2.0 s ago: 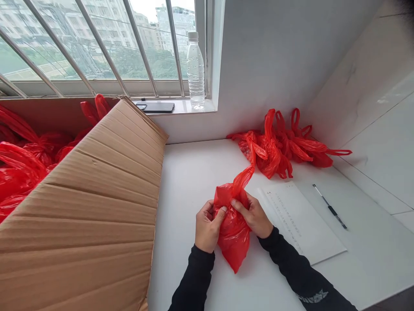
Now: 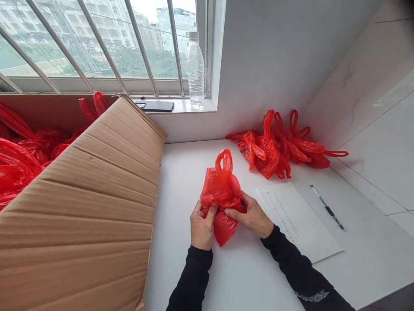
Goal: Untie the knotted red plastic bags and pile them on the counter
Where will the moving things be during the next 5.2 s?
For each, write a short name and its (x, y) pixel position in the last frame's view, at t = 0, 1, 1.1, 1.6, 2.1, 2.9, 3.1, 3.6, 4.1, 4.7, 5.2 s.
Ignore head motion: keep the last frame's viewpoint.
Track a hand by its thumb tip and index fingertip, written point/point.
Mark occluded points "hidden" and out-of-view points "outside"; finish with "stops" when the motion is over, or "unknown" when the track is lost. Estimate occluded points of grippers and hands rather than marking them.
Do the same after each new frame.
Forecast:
knotted red plastic bag: (221, 202) (221, 203) (223, 202) (222, 202) (224, 204) (221, 198) (218, 196) (220, 196) (215, 194) stops
left hand: (217, 203)/(214, 197) (215, 202)/(217, 198) (224, 207)/(222, 199) (224, 207)/(219, 198) (226, 211)/(221, 198) (223, 213)/(214, 191) (221, 212)/(211, 190) (222, 209)/(212, 191) (216, 209)/(207, 190) (222, 209)/(210, 193) (219, 205)/(209, 194)

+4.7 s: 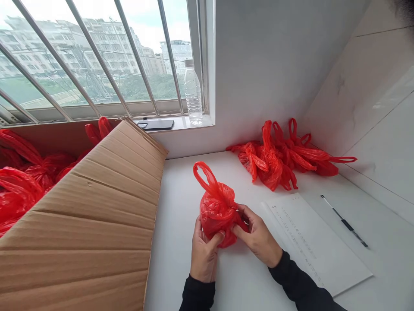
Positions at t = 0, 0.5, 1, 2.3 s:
knotted red plastic bag: (219, 213) (218, 215) (221, 213) (221, 231)
right hand: (231, 223)/(228, 209) (232, 229)/(227, 209) (232, 227)/(229, 204) (235, 222)/(236, 201)

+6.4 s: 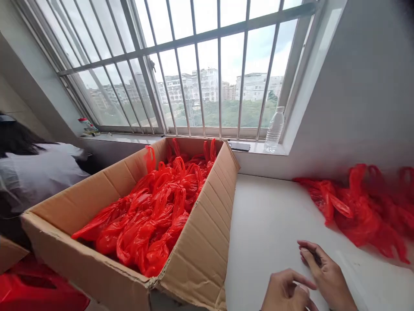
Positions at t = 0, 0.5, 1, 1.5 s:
right hand: (298, 248)/(295, 242) (311, 222)/(310, 214) (309, 212)/(309, 202) (311, 220)/(310, 212)

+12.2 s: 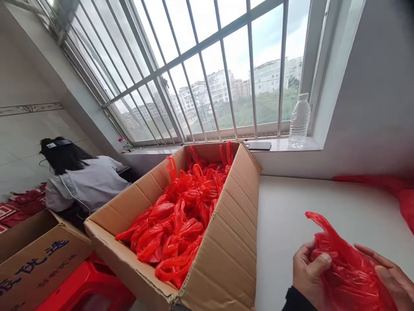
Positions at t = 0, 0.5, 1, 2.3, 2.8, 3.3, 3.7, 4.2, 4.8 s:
knotted red plastic bag: (349, 276) (372, 265) (359, 256) (348, 261) (355, 270) (360, 272) (360, 279) (365, 276) (376, 279)
left hand: (330, 257)/(322, 240) (331, 238)/(325, 219) (345, 245)/(328, 229) (332, 237)/(336, 239) (347, 248)/(341, 236) (359, 262)/(346, 245) (357, 258)/(343, 238) (364, 261)/(352, 248) (369, 263)/(359, 253)

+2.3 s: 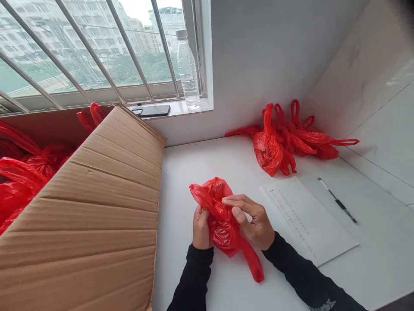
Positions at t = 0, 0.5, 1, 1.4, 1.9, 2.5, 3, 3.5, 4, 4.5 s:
knotted red plastic bag: (221, 218) (227, 220) (230, 219) (230, 225) (232, 220) (237, 218) (230, 215) (227, 213) stops
left hand: (212, 202)/(217, 200) (222, 205)/(220, 195) (229, 211)/(223, 201) (228, 209)/(222, 196) (231, 209)/(226, 202) (233, 210)/(229, 203) (224, 205)/(221, 201) (222, 204)/(217, 199) (220, 205)/(216, 199) (217, 202)/(215, 198)
right hand: (235, 209)/(224, 201) (233, 198)/(231, 195) (238, 193)/(233, 189) (236, 196)/(232, 199) (242, 189)/(232, 187) (246, 188)/(241, 186) (237, 196)/(237, 184) (232, 205)/(235, 181) (234, 201)/(232, 184) (234, 201)/(232, 184)

